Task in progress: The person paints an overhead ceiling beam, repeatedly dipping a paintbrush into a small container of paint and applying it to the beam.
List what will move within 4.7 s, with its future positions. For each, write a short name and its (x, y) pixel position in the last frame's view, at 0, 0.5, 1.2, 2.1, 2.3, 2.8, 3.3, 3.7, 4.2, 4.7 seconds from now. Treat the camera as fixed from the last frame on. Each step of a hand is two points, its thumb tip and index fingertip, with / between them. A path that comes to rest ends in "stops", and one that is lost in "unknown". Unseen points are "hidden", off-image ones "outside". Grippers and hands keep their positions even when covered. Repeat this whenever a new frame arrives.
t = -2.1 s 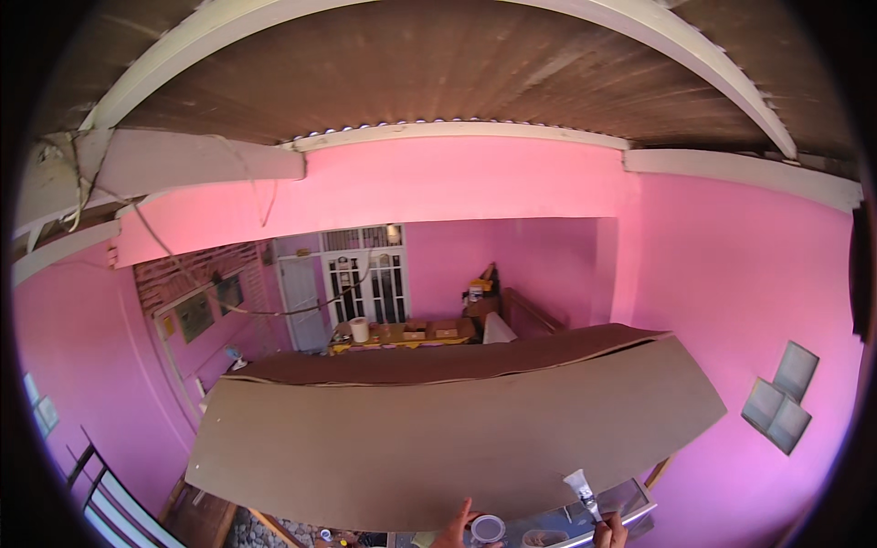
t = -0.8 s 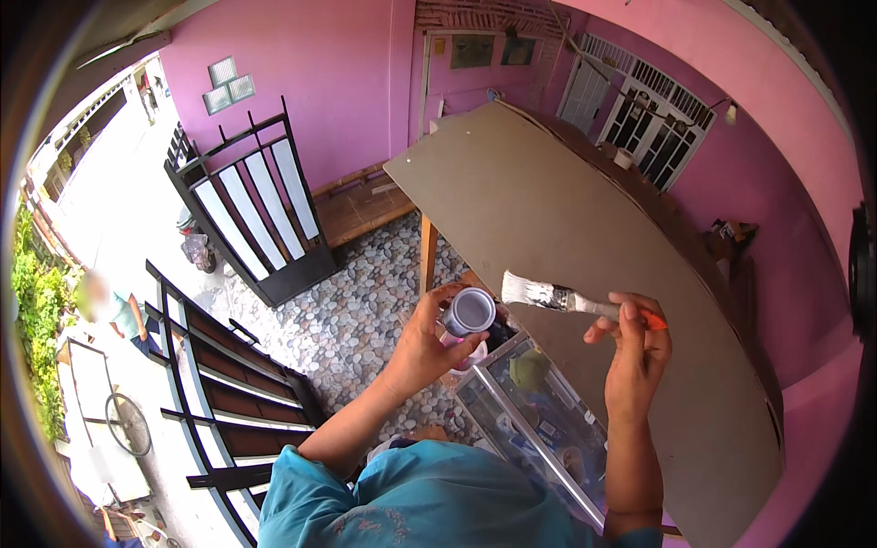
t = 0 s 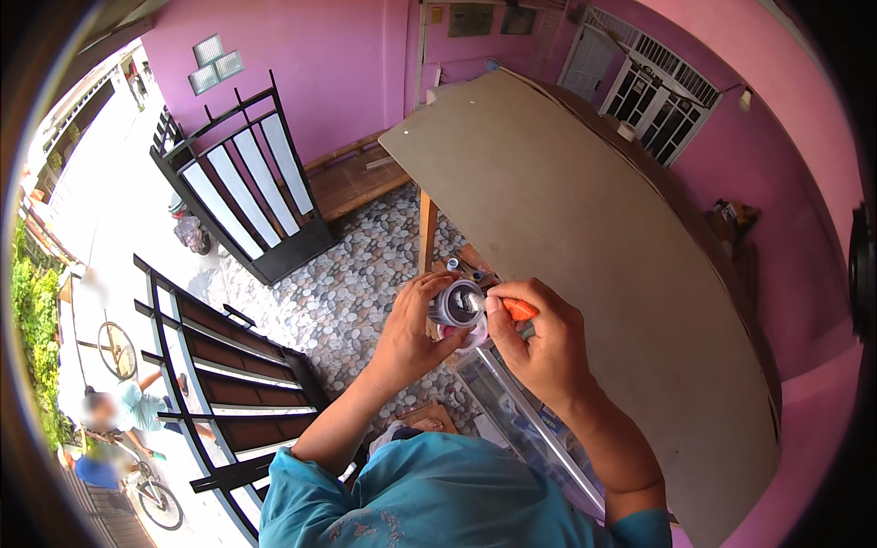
paintbrush with orange-tipped handle: (491, 306) (579, 293) (609, 286) hidden hidden hidden hidden hidden hidden hidden
small paint can: (459, 306) (507, 295) (554, 270) (595, 313) (583, 319) (561, 330) (559, 337) (548, 341) (552, 341) (541, 348)
left hand: (463, 330)/(453, 279) (516, 322)/(503, 270) (560, 301)/(549, 246) (594, 339)/(604, 291) (581, 341)/(591, 294) (561, 351)/(572, 304) (554, 357)/(568, 310) (545, 359)/(558, 316) (547, 358)/(560, 314) (539, 368)/(552, 327)
right hand: (488, 306)/(497, 297) (613, 287)/(603, 287) (643, 303)/(636, 302) unknown

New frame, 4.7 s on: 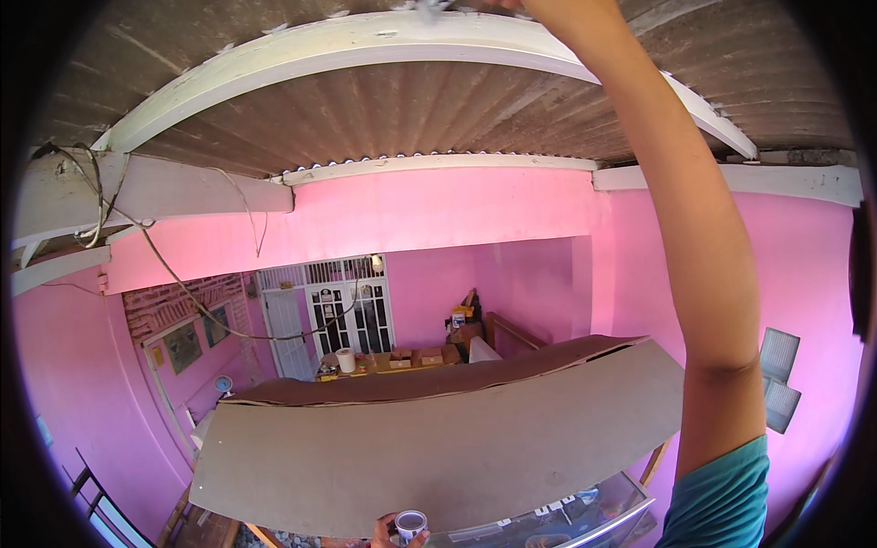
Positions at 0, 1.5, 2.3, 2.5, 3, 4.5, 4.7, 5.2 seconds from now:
paintbrush with orange-tipped handle: (459, 3) (639, 47) (678, 81) (690, 86) hidden outside (383, 4) (298, 25)
small paint can: (410, 527) (419, 527) (422, 530) (425, 530) (426, 544) outside outside outside
left hand: (424, 535)/(399, 514) (426, 537)/(406, 514) (433, 541)/(413, 519) (437, 539)/(416, 518) outside/(411, 533) outside outside outside
right hand: outside (635, 33)/(644, 42) (694, 70)/(691, 79) (694, 74)/(698, 80) (455, 18)/(472, 19) outside outside outside/(322, 12)

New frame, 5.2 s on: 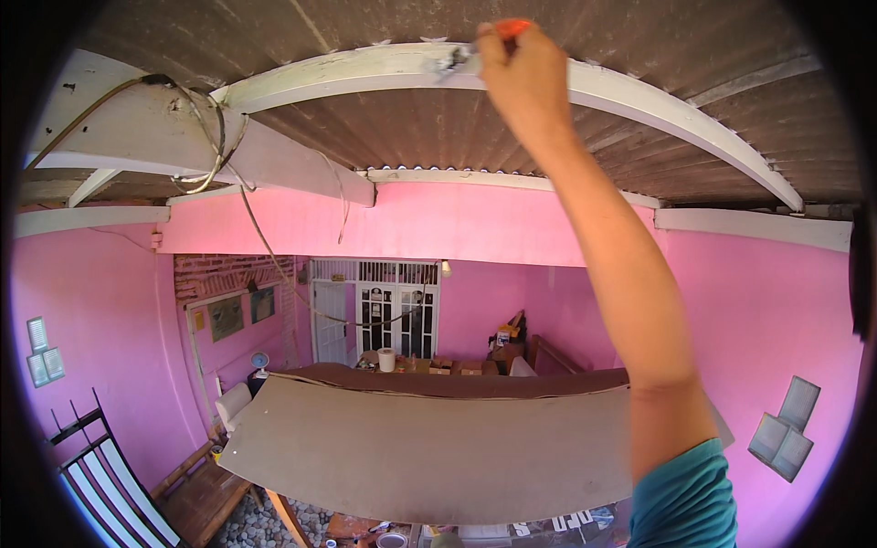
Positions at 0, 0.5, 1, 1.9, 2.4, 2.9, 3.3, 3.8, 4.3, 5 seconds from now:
paintbrush with orange-tipped handle: (476, 48) (680, 93) (591, 135) (671, 175) (472, 142) (559, 135) (723, 187) (702, 181) (505, 360) (429, 498)
small paint can: (392, 541) (411, 537) (421, 536) (418, 541) (416, 545) (429, 540) (440, 535) (452, 530) (399, 517) (398, 522)
left hand: outside/(379, 538) outside/(398, 532) outside/(409, 532) outside/(437, 527) outside/(405, 537) outside/(393, 538) (448, 544)/(437, 523) (457, 540)/(444, 517) (417, 526)/(388, 505) (413, 533)/(382, 508)
right hand: (486, 28)/(493, 41) (686, 81)/(694, 87) (596, 154)/(602, 139) (669, 189)/(671, 183) (462, 168)/(473, 151) (566, 165)/(572, 154) (722, 205)/(725, 201) (698, 190)/(701, 190) (540, 359)/(531, 352) (436, 503)/(433, 493)

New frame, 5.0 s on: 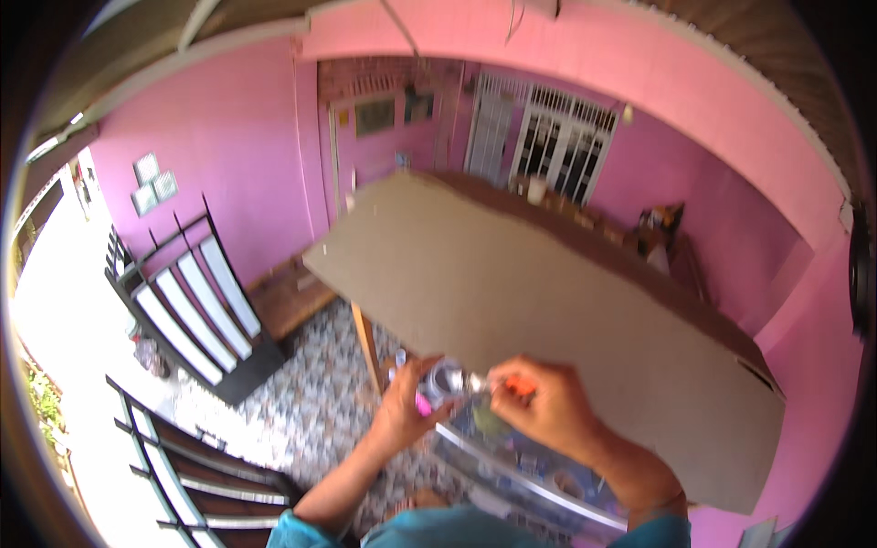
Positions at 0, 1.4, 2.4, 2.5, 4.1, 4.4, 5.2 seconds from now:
paintbrush with orange-tipped handle: (488, 384) (489, 376) (490, 316) (493, 306) hidden hidden hidden
small paint can: (443, 385) (431, 393) (395, 374) (394, 375) (315, 420) (325, 420) (352, 412)
left hand: (452, 404)/(435, 361) (452, 409)/(426, 370) (417, 392)/(382, 354) (415, 393)/(380, 355) (330, 432)/(307, 412) (339, 433)/(316, 412) (367, 431)/(337, 404)
right hand: (492, 395)/(496, 379) (514, 363)/(503, 365) (524, 322)/(516, 327) (528, 313)/(519, 319) unknown

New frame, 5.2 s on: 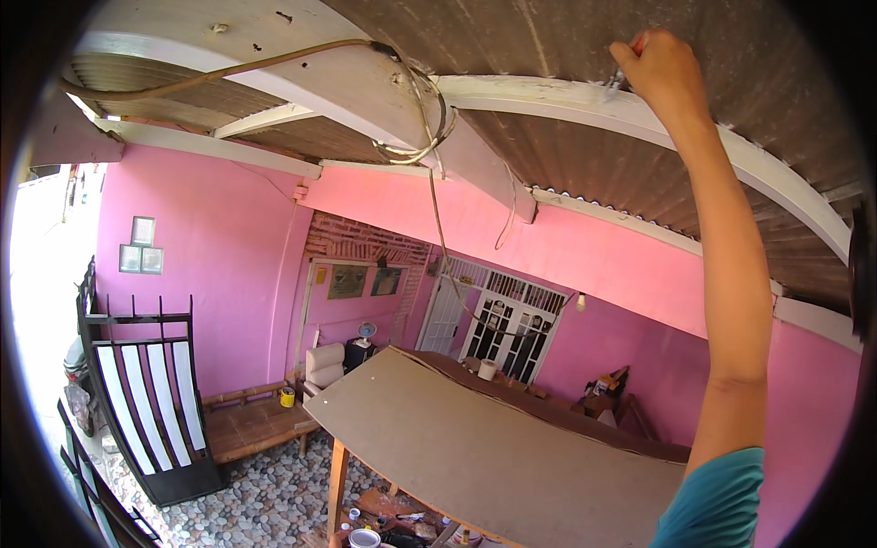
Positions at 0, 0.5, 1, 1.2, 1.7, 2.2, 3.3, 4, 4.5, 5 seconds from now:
paintbrush with orange-tipped handle: (621, 71) (645, 84) (668, 97) (614, 82) (475, 66) (504, 67) hidden (727, 123) (645, 114) (542, 118)
small paint can: (364, 540) (360, 537) (364, 533) (366, 535) (349, 541) (348, 542) hidden (407, 542) (409, 545) outside
left hand: outside/(349, 532) outside/(351, 534) outside/(351, 532) outside/(352, 534) outside/(340, 540) outside/(340, 543) outside/(358, 542) outside/(390, 538) outside/(394, 540) outside
right hand: (622, 51)/(634, 61) (502, 69)/(513, 74) (668, 69)/(678, 83) (654, 76)/(667, 86) (480, 58)/(484, 61) (503, 51)/(515, 57) (496, 83)/(505, 88) (733, 103)/(735, 118) (613, 104)/(621, 111) (549, 125)/(547, 119)

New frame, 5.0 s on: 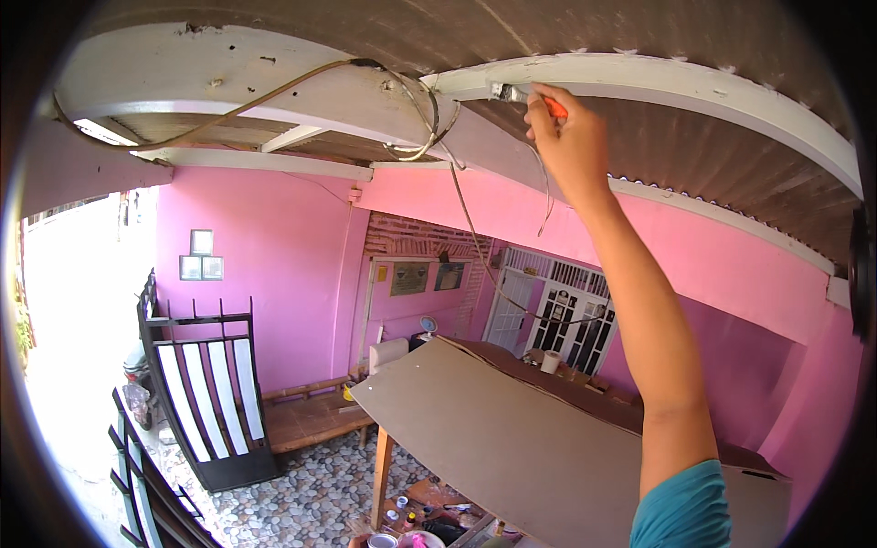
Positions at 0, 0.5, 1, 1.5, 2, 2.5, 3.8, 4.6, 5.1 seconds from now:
paintbrush with orange-tipped handle: (523, 97) (547, 112) (527, 142) (504, 116) (641, 139) (675, 172) (550, 131) (581, 131) (659, 150)
left hand: outside/(373, 536) outside/(380, 531) outside/(373, 533) outside/(368, 534) outside/(392, 526) outside/(396, 531) outside/(390, 537) outside/(409, 540) outside/(405, 536)
right hand: (530, 103)/(531, 97) (552, 125)/(552, 111) (538, 168)/(541, 145) (509, 135)/(509, 115) (639, 164)/(645, 145) (667, 199)/(675, 187) (556, 152)/(557, 142) (572, 158)/(580, 144) (656, 178)/(660, 165)

